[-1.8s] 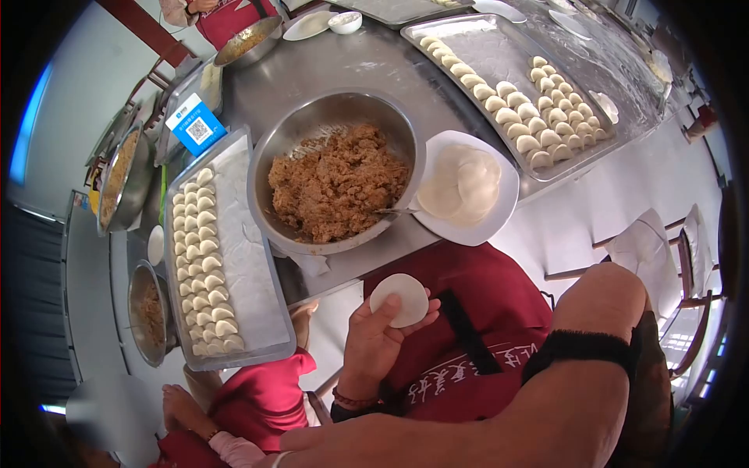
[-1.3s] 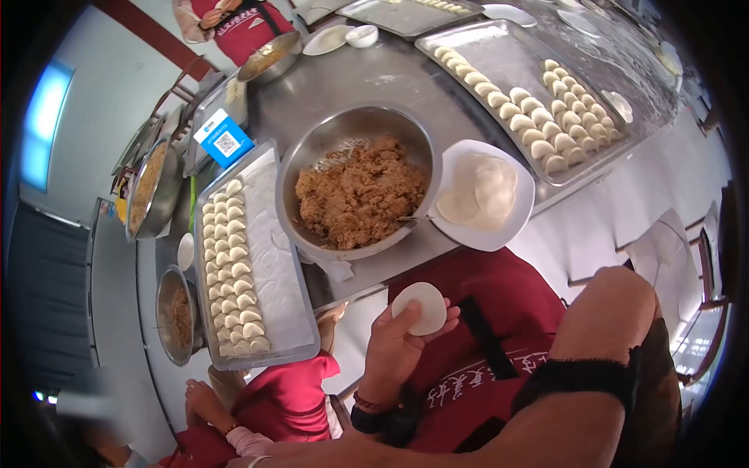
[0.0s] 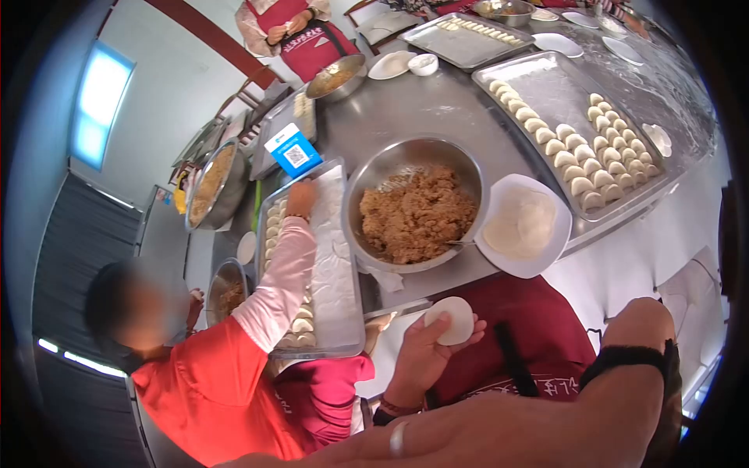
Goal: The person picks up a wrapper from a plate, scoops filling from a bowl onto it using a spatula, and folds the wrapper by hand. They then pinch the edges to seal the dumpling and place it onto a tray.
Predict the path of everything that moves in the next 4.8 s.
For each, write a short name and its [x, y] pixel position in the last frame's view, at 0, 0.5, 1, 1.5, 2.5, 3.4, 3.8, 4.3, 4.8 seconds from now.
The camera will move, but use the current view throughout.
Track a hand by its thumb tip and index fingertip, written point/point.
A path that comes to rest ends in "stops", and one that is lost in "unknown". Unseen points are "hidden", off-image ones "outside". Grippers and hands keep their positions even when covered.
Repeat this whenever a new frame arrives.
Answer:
round dumpling wrapper: [449, 321] [441, 315] [450, 303] [431, 303] [419, 293] [418, 287] [417, 287] [402, 289] [400, 295]
flat metal filling spatula: [459, 242] [459, 242] [459, 242] [459, 242] [435, 211] [461, 231] [463, 232] [442, 257] [434, 307]
left hand: [443, 314]/[459, 307] [441, 310]/[448, 298] [446, 305]/[453, 282] [424, 301]/[436, 287] [399, 284]/[418, 275] [395, 275]/[414, 261] [393, 276]/[414, 261] [362, 279]/[401, 263] [359, 287]/[396, 274]
right hand: outside outside [465, 294]/[462, 286] [478, 257]/[480, 232] [445, 210]/[438, 210] [465, 224]/[459, 231] [477, 217]/[465, 227] [467, 244]/[453, 250] [458, 323]/[442, 312]

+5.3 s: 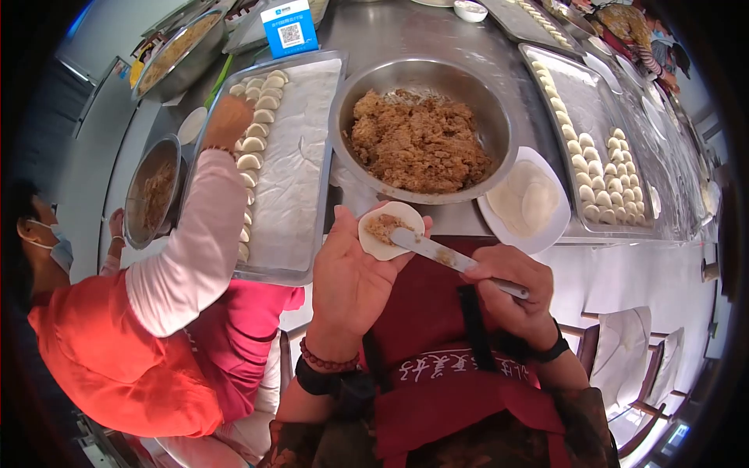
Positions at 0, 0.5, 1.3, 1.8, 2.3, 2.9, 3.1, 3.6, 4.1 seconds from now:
round dumpling wrapper: [390, 230] [386, 234] [392, 223] [384, 216] [381, 216] [377, 216] [374, 218] [375, 215] [371, 208]
flat metal filling spatula: [456, 261] [455, 262] [450, 165] [451, 174] [449, 173] [416, 225] [425, 239] [430, 158] [436, 165]
left hand: [338, 208]/[392, 204] [337, 212]/[388, 209] [346, 198]/[391, 194] [335, 194]/[379, 184] unknown
right hand: [484, 284]/[473, 271] [483, 281]/[472, 271] [470, 166]/[455, 161] [475, 167]/[458, 167] [481, 164]/[461, 167] [435, 260]/[430, 230] [439, 275]/[434, 247] [450, 162]/[437, 153] [470, 158]/[448, 158]

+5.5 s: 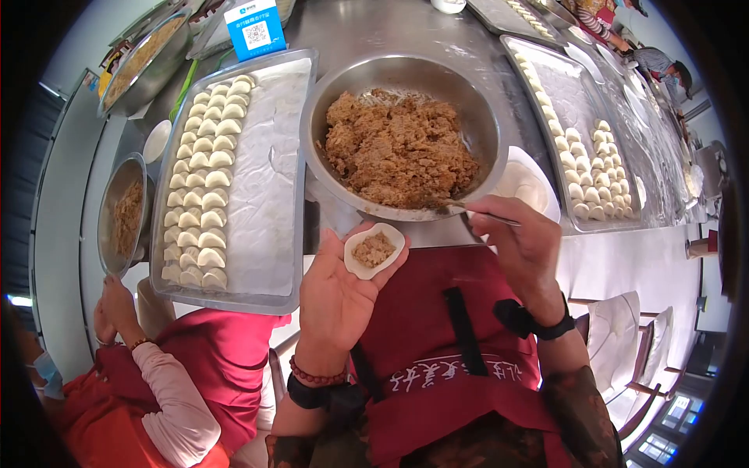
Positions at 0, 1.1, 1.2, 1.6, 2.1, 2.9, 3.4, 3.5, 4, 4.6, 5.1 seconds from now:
round dumpling wrapper: [373, 250] [423, 280] [423, 277] [431, 280] [417, 286] [417, 284] [417, 288] [423, 288] [428, 285] [433, 301] [412, 303]
left hand: [323, 230]/[373, 226] [362, 248]/[420, 247] [361, 249]/[415, 242] [426, 275]/[444, 252] [431, 287]/[439, 256] [425, 294]/[421, 248] [428, 298]/[420, 251] [429, 295]/[416, 245] [423, 296]/[420, 250] [423, 297]/[433, 266] [378, 278]/[425, 272]
right hand: [478, 222]/[474, 205] [447, 304]/[450, 294] [443, 305]/[448, 294] [440, 295]/[445, 284] [432, 280]/[429, 262] [447, 278]/[430, 265] [444, 278]/[436, 267] [440, 280]/[430, 265] [438, 287]/[430, 279] [433, 299]/[427, 294] [427, 306]/[425, 292]

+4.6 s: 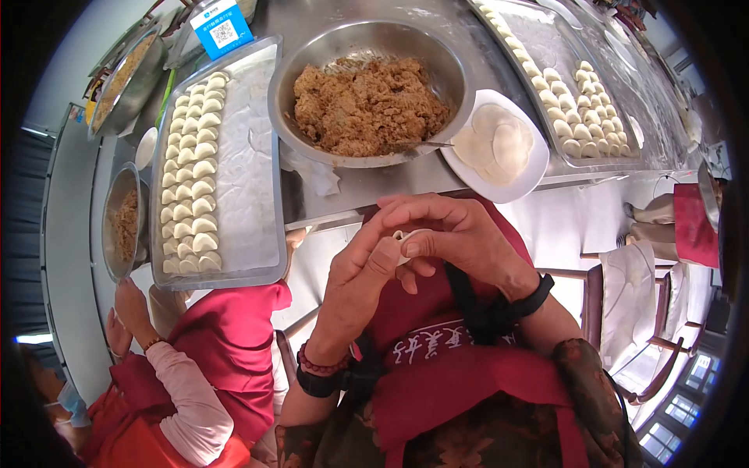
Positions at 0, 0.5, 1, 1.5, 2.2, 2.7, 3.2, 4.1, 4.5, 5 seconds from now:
round dumpling wrapper: [407, 243] [387, 248] [385, 260] [378, 244] [377, 248] [380, 247] [387, 247] [392, 248] [395, 252] hidden
left hand: [392, 237]/[407, 208] [343, 223]/[399, 216] [353, 221]/[407, 225] [353, 219]/[395, 209] [343, 217]/[400, 213] [360, 222]/[393, 219] [354, 219]/[398, 215] [354, 229]/[396, 223] [333, 221]/[401, 217] [341, 231]/[397, 228]
right hand: [407, 241]/[399, 235] [405, 252]/[401, 236] [398, 253]/[393, 240] [393, 244]/[391, 234] [395, 251]/[387, 238] [393, 247]/[388, 236] [390, 248]/[382, 236] [393, 246]/[380, 236] [393, 246]/[381, 242] [392, 252]/[380, 237]

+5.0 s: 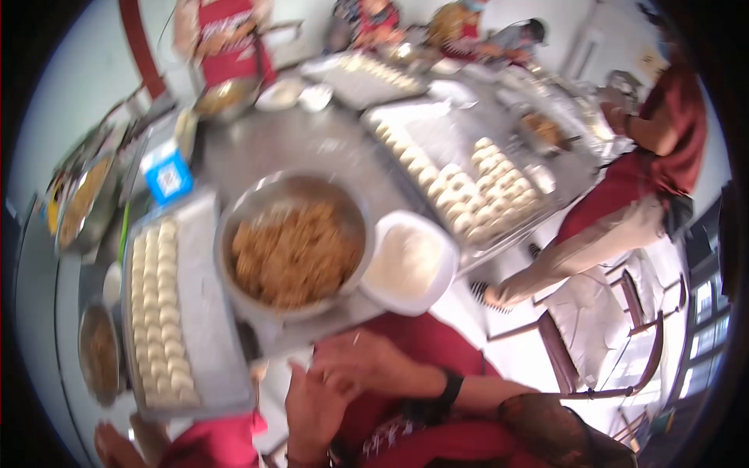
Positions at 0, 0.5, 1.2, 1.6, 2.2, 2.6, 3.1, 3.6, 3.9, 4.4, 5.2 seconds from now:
left hand: [291, 365]/[333, 356] [285, 363]/[324, 356] [297, 350]/[335, 343] [297, 350]/[338, 343] [299, 356]/[340, 347] [296, 357]/[337, 346] [295, 351]/[343, 335] [328, 353]/[343, 334] [328, 355]/[345, 329] [322, 358]/[344, 329] [316, 356]/[333, 330]
right hand: [333, 375]/[321, 366] [331, 370]/[322, 363] [343, 360]/[333, 351] [348, 359]/[335, 352] [353, 361]/[341, 353] [353, 357]/[343, 346] [357, 361]/[343, 351] [353, 360]/[342, 350] [355, 364]/[341, 351] [358, 365]/[347, 346] [363, 354]/[356, 335]

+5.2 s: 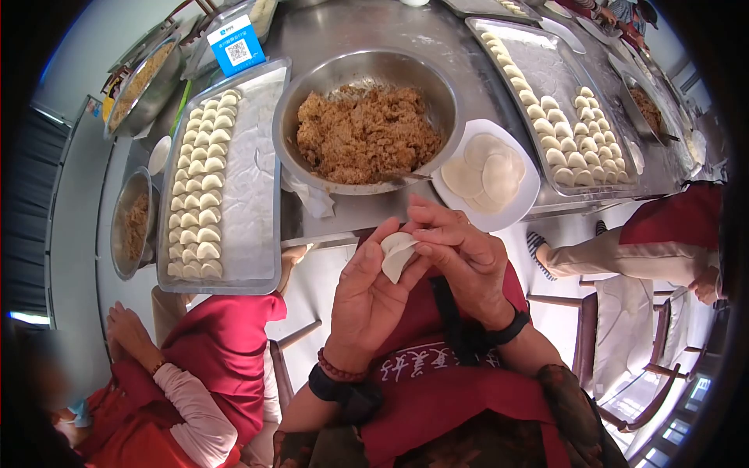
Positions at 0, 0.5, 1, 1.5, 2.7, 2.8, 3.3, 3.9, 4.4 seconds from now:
round dumpling wrapper: [398, 254] [391, 279] [389, 293] [396, 281] [554, 89] [550, 90] [543, 95] [548, 89] [548, 89]
left hand: [363, 245]/[392, 219] [357, 235]/[409, 237] [356, 238]/[405, 245] [358, 234]/[411, 242] [367, 225]/[395, 238] [367, 228]/[395, 237] [365, 229]/[390, 236] [387, 221]/[410, 228] [388, 234]/[414, 239]
right hand: [419, 258]/[418, 232] [401, 277]/[391, 270] [396, 296]/[394, 288] [406, 288]/[398, 272] [548, 77]/[545, 78] [543, 79]/[540, 79] [537, 88]/[532, 87] [530, 128]/[525, 116] [497, 168]/[495, 159]

